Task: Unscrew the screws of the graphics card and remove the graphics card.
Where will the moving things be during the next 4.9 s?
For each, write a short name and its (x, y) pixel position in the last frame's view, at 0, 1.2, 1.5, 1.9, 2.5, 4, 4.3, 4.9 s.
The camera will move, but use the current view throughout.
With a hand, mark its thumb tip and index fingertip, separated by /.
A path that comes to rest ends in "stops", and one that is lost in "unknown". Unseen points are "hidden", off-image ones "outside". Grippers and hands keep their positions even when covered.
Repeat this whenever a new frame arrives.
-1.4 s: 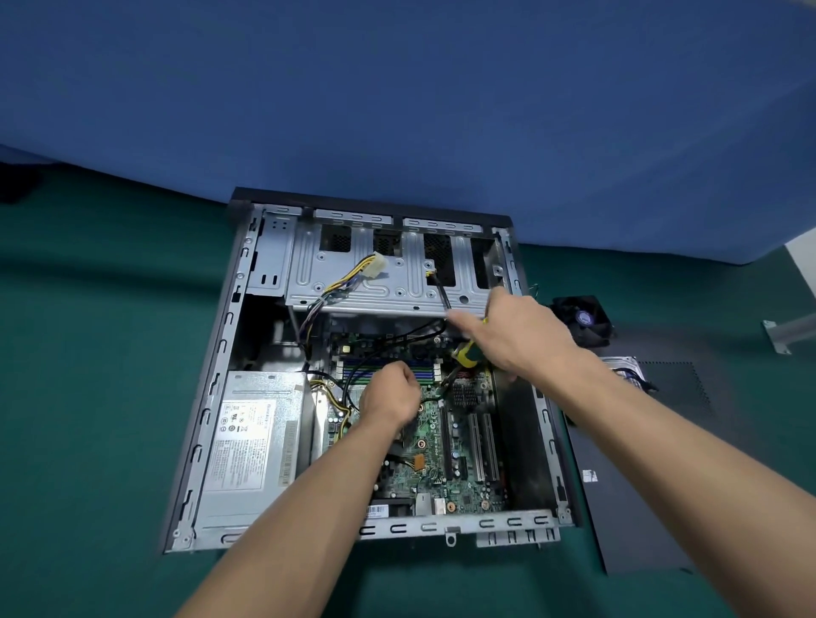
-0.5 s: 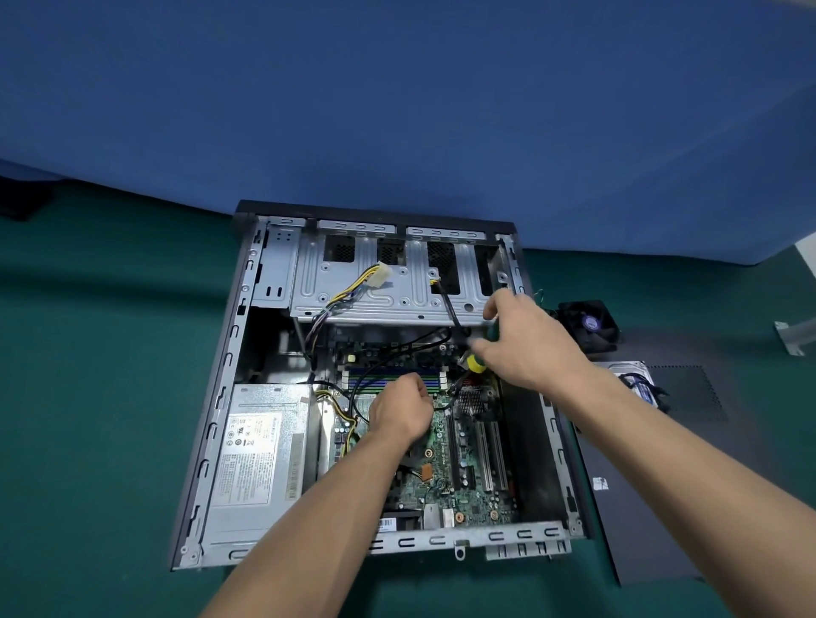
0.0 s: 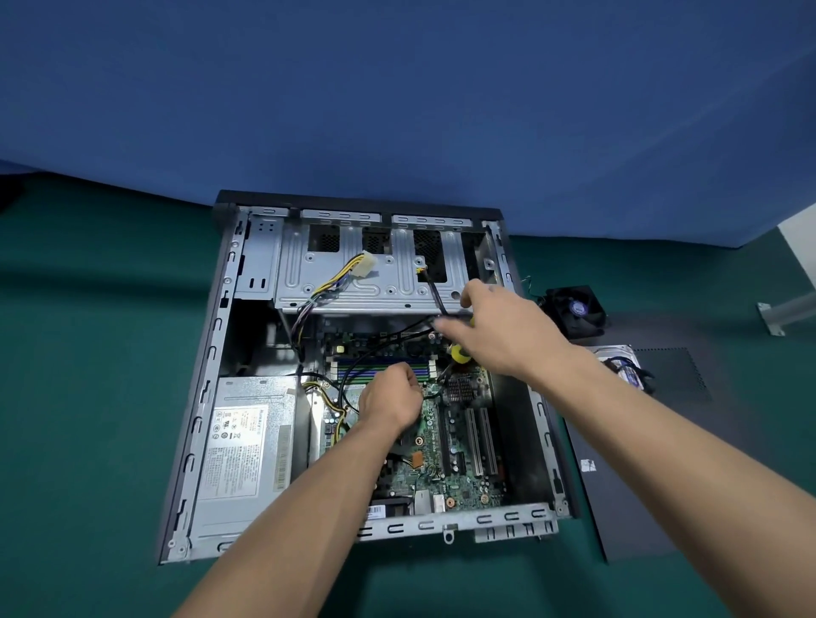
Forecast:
yellow and green screwdriver: (460, 354) (463, 343) (467, 340) (469, 338) (488, 347) (517, 333) (508, 354) (530, 374)
left hand: (407, 386)/(417, 387) (442, 373)/(439, 359) (441, 374)/(435, 363) (435, 390)/(437, 361) (429, 373)/(438, 365) (439, 366)/(439, 357) (437, 382)/(437, 373) (443, 385)/(435, 381)
right hand: (447, 317)/(460, 303) (460, 311)/(474, 308) (463, 302)/(472, 299) (465, 312)/(466, 297) (496, 327)/(493, 315) (525, 316)/(530, 307) (516, 356)/(523, 325) (534, 381)/(563, 383)

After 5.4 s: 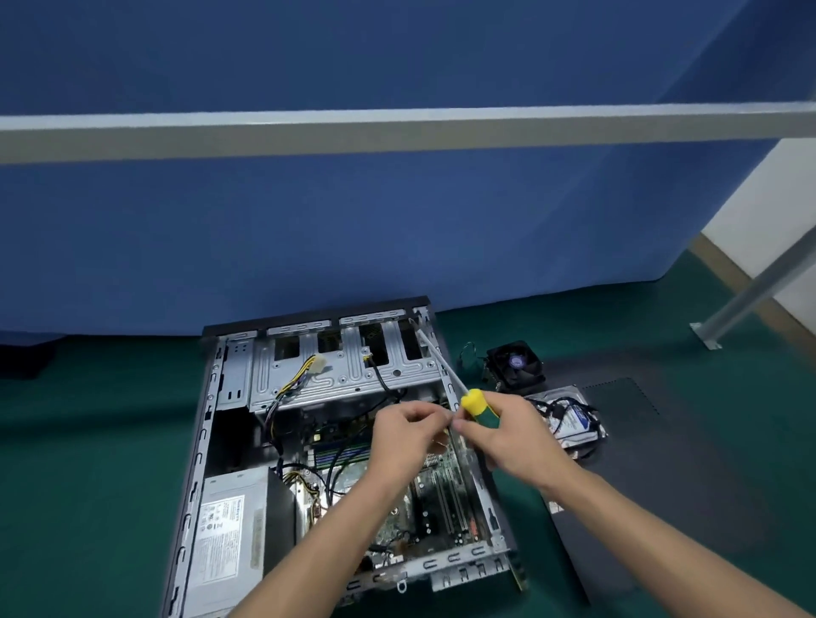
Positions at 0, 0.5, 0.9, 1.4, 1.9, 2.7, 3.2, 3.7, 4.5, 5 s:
yellow and green screwdriver: (472, 399) (537, 408) (527, 419) (470, 424) (503, 410) (438, 419) (439, 494) (442, 496) (448, 505) (447, 505)
small silver screw: (453, 418) (520, 432) hidden hidden hidden hidden hidden hidden hidden hidden
left hand: (449, 415)/(455, 419) (515, 428)/(523, 438) (481, 405)/(480, 428) (468, 407)/(476, 435) (473, 408)/(480, 437) (417, 446)/(423, 443) (384, 489)/(393, 506) (382, 486)/(396, 497) stops
right hand: (449, 420)/(456, 427) (522, 427)/(528, 437) (514, 432)/(517, 443) (472, 435)/(475, 441) (495, 419)/(500, 434) (447, 403)/(459, 395) (424, 465)/(438, 459) (424, 469)/(436, 464) (433, 476)/(446, 475) (435, 475)/(448, 474)

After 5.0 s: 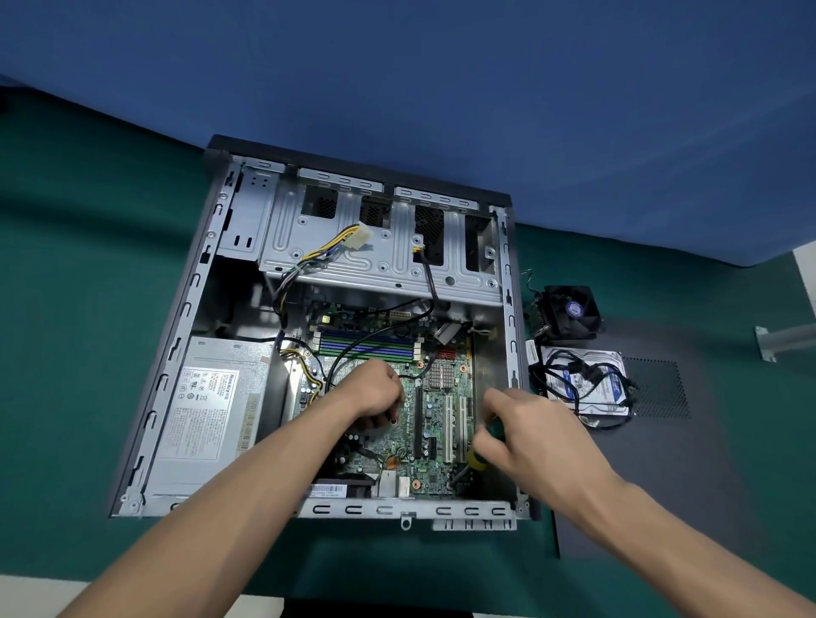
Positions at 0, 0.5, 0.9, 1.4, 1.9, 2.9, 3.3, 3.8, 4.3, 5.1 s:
yellow and green screwdriver: (478, 456) (478, 465) (459, 467) (467, 466) (470, 458) (473, 459) (471, 467) (475, 465) (477, 463) (476, 455)
left hand: (388, 390)/(402, 407) (386, 388)/(400, 404) (383, 387)/(398, 404) (385, 389)/(397, 407) (389, 388)/(396, 407) (431, 435)/(438, 441) (444, 475)/(432, 456) (435, 468)/(430, 455) stops
right hand: (473, 420)/(487, 422) (458, 415)/(492, 405) (442, 452)/(448, 423) (468, 451)/(459, 420) (457, 430)/(456, 405) (453, 444)/(466, 427) (456, 439)/(462, 437) (467, 438)/(465, 431) (468, 444)/(473, 429) (471, 439)/(468, 421)

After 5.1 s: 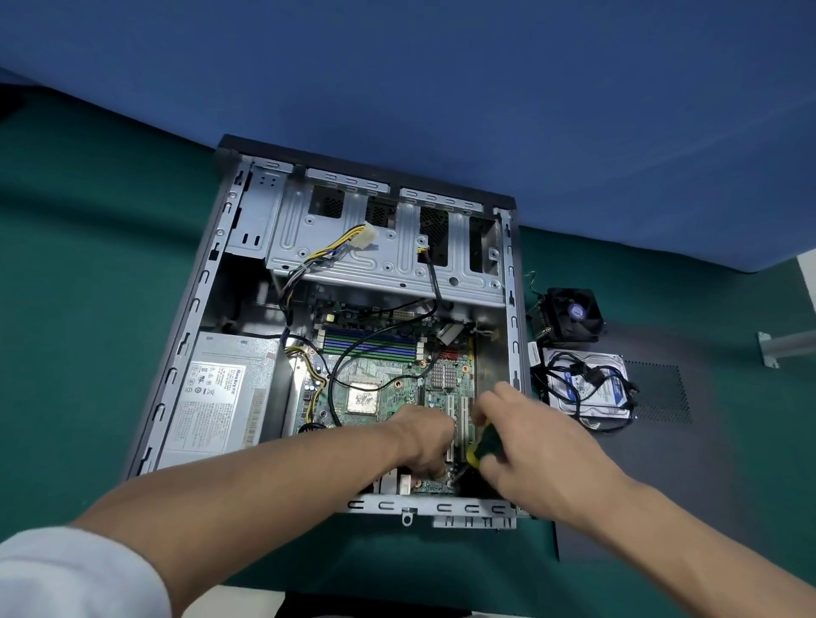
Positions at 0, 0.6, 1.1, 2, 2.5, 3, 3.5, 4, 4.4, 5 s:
yellow and green screwdriver: (477, 454) (474, 462) (481, 454) (504, 453) (523, 428) (530, 426) (531, 440) (490, 461) (483, 462) (476, 475)
right hand: (473, 437)/(470, 419) (466, 430)/(469, 428) (483, 434)/(477, 425) (514, 448)/(512, 428) (538, 436)/(541, 418) (546, 432)/(552, 409) (544, 434)/(552, 415) (495, 441)/(509, 434) (489, 446)/(502, 436) (462, 457)/(512, 459)

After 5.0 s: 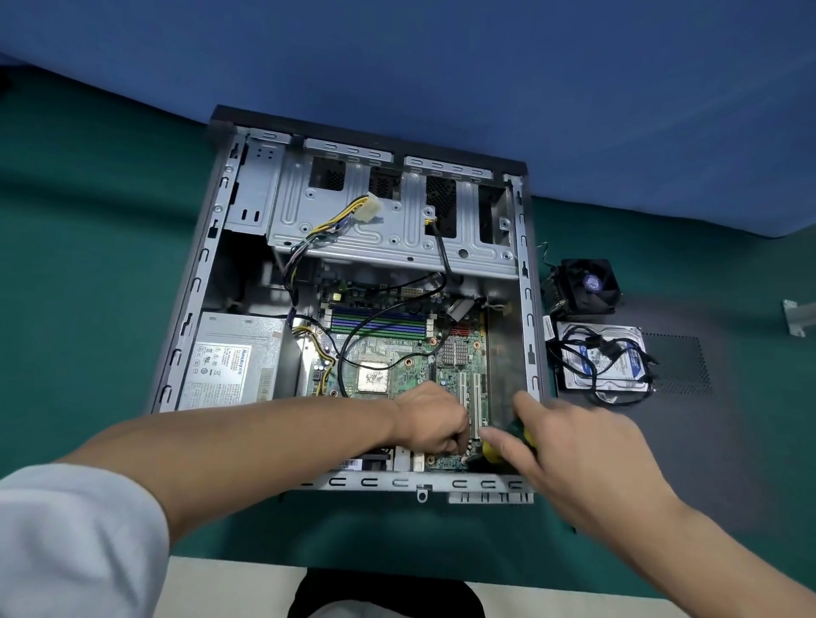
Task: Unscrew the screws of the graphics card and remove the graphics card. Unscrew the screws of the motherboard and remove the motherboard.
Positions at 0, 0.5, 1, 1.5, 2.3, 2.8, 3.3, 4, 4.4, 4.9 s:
yellow and green screwdriver: (492, 450) (495, 453) (498, 454) (500, 442) (523, 427) (528, 413) (631, 401) (639, 390) (576, 371) (527, 346)
small silver screw: hidden hidden hidden hidden hidden hidden (582, 406) (609, 397) hidden hidden
left hand: (458, 439)/(443, 446) (454, 440)/(450, 445) (455, 439)/(457, 447) (453, 449)/(445, 450) (465, 450)/(453, 446) (433, 371)/(433, 373) (568, 401)/(582, 410) (606, 391)/(625, 413) (571, 333)/(553, 361) (545, 342)/(548, 350)
right hand: (477, 432)/(529, 433) (485, 425)/(521, 427) (490, 429)/(503, 426) (496, 426)/(493, 413) (524, 422)/(530, 403) (549, 444)/(575, 442) (584, 412)/(592, 414) (598, 394)/(616, 393) (550, 373)/(551, 384) (518, 352)/(515, 364)

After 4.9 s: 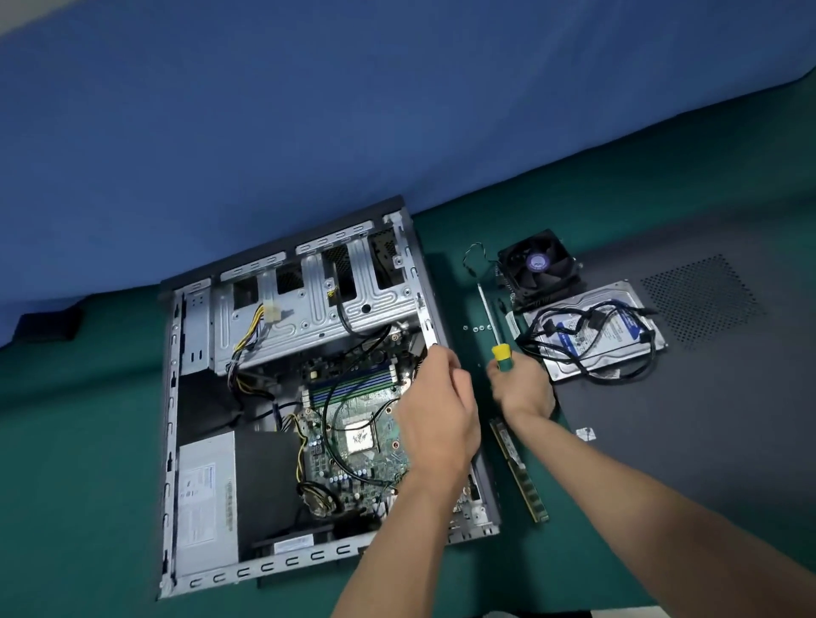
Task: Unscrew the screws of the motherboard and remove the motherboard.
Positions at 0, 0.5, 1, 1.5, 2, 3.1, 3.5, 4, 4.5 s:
yellow and green screwdriver: (501, 350) (508, 366) (434, 408) (378, 369) (379, 349) (377, 341) (368, 344) (354, 350) (354, 356)
left hand: (447, 369)/(457, 373) (457, 360)/(462, 327) (419, 390)/(413, 391) (375, 381)/(371, 353) (349, 362)/(349, 351) (352, 371)/(341, 345) (351, 371)/(341, 346) (342, 350)/(351, 355) (342, 353)/(351, 366)
right hand: (493, 360)/(495, 372) (482, 371)/(491, 392) (454, 435)/(451, 422) (375, 360)/(397, 346) (379, 344)/(396, 332) (370, 331)/(395, 319) (369, 323)/(386, 312) (341, 340)/(371, 329) (341, 340)/(373, 332)

